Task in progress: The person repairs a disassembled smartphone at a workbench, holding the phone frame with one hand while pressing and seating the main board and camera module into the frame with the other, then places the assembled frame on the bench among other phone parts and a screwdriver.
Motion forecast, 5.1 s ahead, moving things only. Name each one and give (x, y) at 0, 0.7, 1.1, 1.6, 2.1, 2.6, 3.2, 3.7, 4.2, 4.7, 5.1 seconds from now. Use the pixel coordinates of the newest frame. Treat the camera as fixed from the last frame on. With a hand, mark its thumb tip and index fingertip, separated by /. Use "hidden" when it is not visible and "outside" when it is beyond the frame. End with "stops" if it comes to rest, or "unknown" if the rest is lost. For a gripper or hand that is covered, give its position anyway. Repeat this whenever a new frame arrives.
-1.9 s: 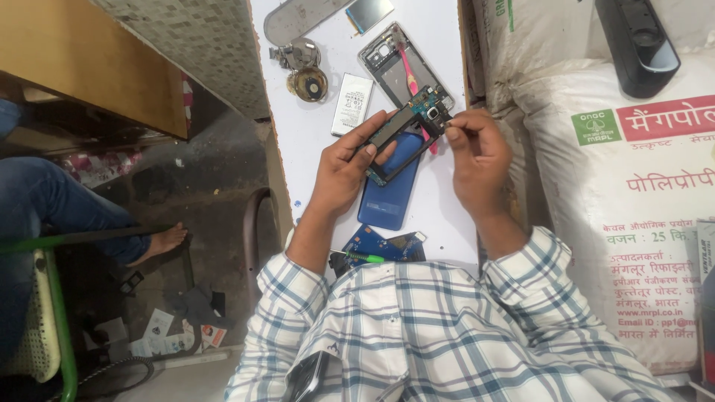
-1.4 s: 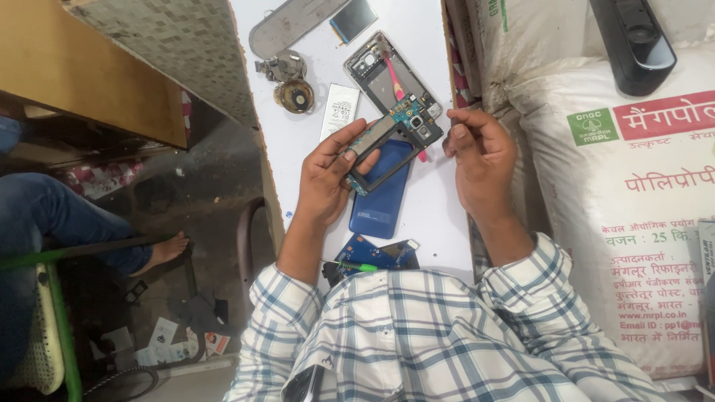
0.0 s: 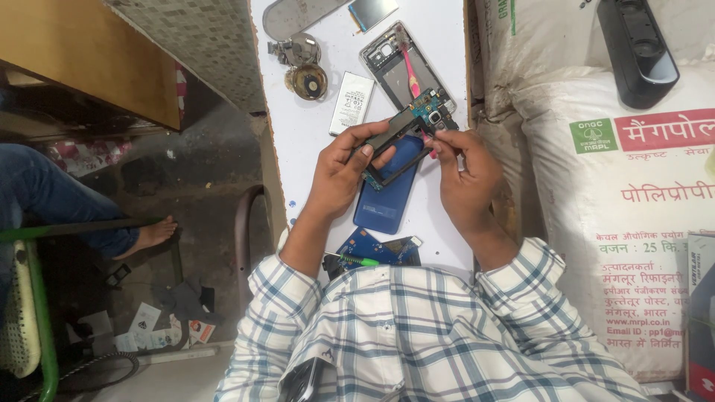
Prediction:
left hand: (369, 145)/(383, 126) (386, 159)/(396, 130) (387, 160)/(395, 131) (383, 159)/(393, 130) (382, 159)/(393, 133) (380, 159)/(391, 132) stops
right hand: (437, 141)/(438, 133) (419, 142)/(421, 137) (415, 146)/(415, 140) (413, 148)/(413, 141) (411, 147)/(411, 141) (409, 147)/(409, 141) (406, 148)/(405, 145) stops

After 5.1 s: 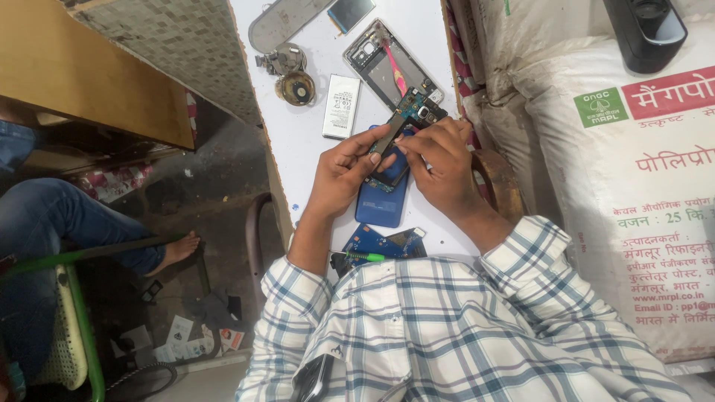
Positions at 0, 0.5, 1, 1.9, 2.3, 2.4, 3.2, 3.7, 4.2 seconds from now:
right hand: (404, 149)/(400, 142) (400, 153)/(396, 150) (416, 134)/(414, 128) (412, 138)/(408, 130) (411, 135)/(409, 128) (409, 138)/(407, 132) (410, 137)/(408, 129) (408, 138)/(409, 131) (406, 145)/(403, 137)

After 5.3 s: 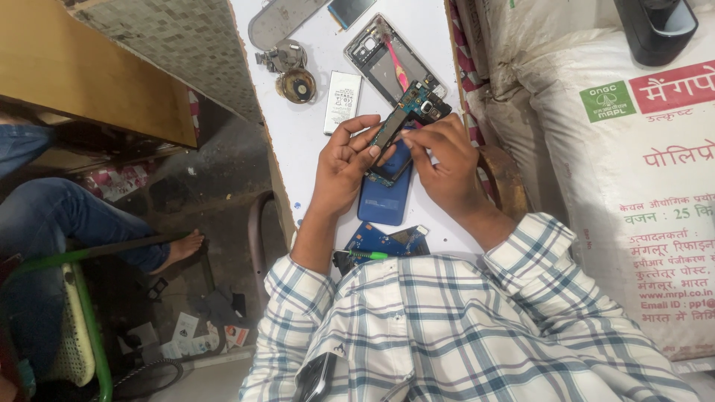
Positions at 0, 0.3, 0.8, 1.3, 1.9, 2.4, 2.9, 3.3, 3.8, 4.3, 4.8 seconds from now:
right hand: (406, 141)/(404, 133) (403, 145)/(398, 139) (397, 147)/(392, 142) (396, 151)/(389, 145) (399, 145)/(395, 139) (406, 138)/(401, 132) (407, 138)/(402, 131) (406, 142)/(401, 138) (401, 145)/(399, 140) (397, 149)/(395, 145) (397, 149)/(393, 143)

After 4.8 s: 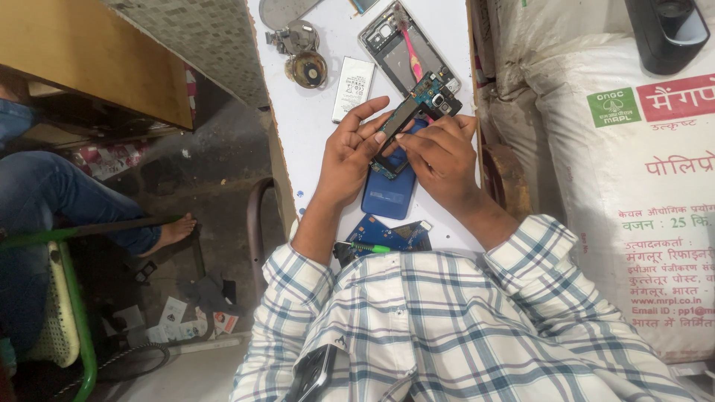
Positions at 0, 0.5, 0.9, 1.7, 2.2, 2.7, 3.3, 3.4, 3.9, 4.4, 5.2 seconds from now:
black phone frame with circuit board: (412, 121) (409, 120) (411, 116) (412, 115) (414, 115) (414, 113) (414, 113) (414, 113) (417, 111) (417, 98) (415, 92)
left hand: (382, 135)/(385, 100) (381, 132)/(384, 100) (381, 133)/(382, 99) (383, 130)/(384, 97) (386, 132)/(387, 96) (387, 129)/(388, 95) (387, 129)/(388, 96) (387, 128)/(388, 94) (392, 119)/(396, 86) (394, 106)/(399, 68) (391, 99)/(397, 63)
right hand: (403, 144)/(400, 138) (398, 147)/(394, 143) (405, 139)/(402, 135) (396, 149)/(392, 149) (399, 146)/(397, 142) (396, 148)/(394, 148) (396, 146)/(396, 144) (395, 149)/(394, 145) (402, 142)/(397, 139) (407, 129)/(403, 125) (400, 130)/(397, 125)

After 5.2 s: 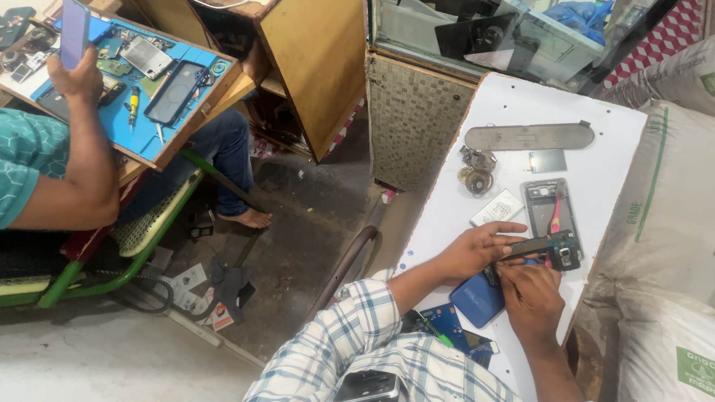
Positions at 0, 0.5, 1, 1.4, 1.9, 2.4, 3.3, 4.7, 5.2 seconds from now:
black phone frame with circuit board: (533, 254) (534, 260) (533, 271) (532, 273) (530, 271) (529, 272) (530, 265) (529, 270) (531, 271)
left hand: (510, 246)/(529, 225) (513, 250)/(531, 228) (506, 267)/(523, 244) (502, 269)/(521, 243) (501, 266)/(519, 243) (501, 264)/(517, 242) (502, 261)/(516, 235) (499, 259)/(511, 233) (500, 260)/(516, 238)
right hand: (502, 272)/(503, 267) (503, 276)/(505, 271) (512, 291)/(517, 286) (502, 289)/(507, 284) (496, 284)/(498, 286) (501, 290)/(503, 287) (495, 287)/(494, 277) (522, 301)/(521, 297) (511, 295)/(502, 279)

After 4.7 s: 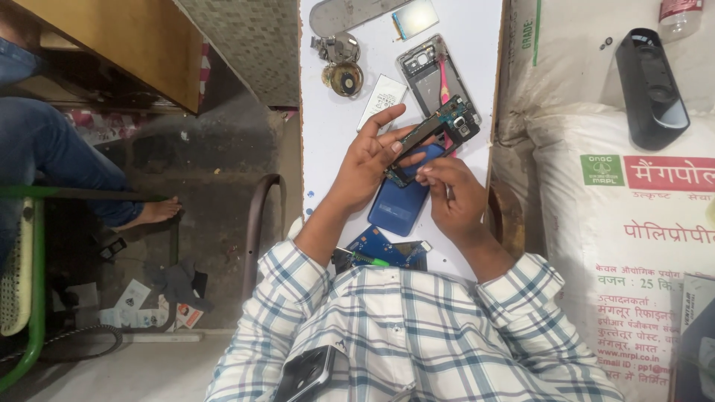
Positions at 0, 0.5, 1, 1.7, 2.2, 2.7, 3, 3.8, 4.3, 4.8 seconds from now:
black phone frame with circuit board: (430, 140) (431, 140) (431, 139) (430, 143) (419, 136) (418, 126) (423, 136) (437, 131) stops
left hand: (398, 141)/(402, 108) (400, 142)/(409, 111) (401, 147)/(413, 114) (392, 141)/(404, 114) (372, 136)/(387, 111) (376, 135)/(390, 109) (381, 138)/(398, 121) (403, 146)/(424, 120) (406, 152)/(425, 123) (402, 150)/(417, 120)
right hand: (431, 174)/(429, 170) (421, 172)/(407, 161) (404, 172)/(409, 168) (436, 176)/(439, 174) (555, 132)/(557, 134) (509, 135)/(514, 131) (502, 143)/(509, 133) (407, 169)/(410, 163) (412, 162)/(417, 159) (411, 167)/(416, 166)

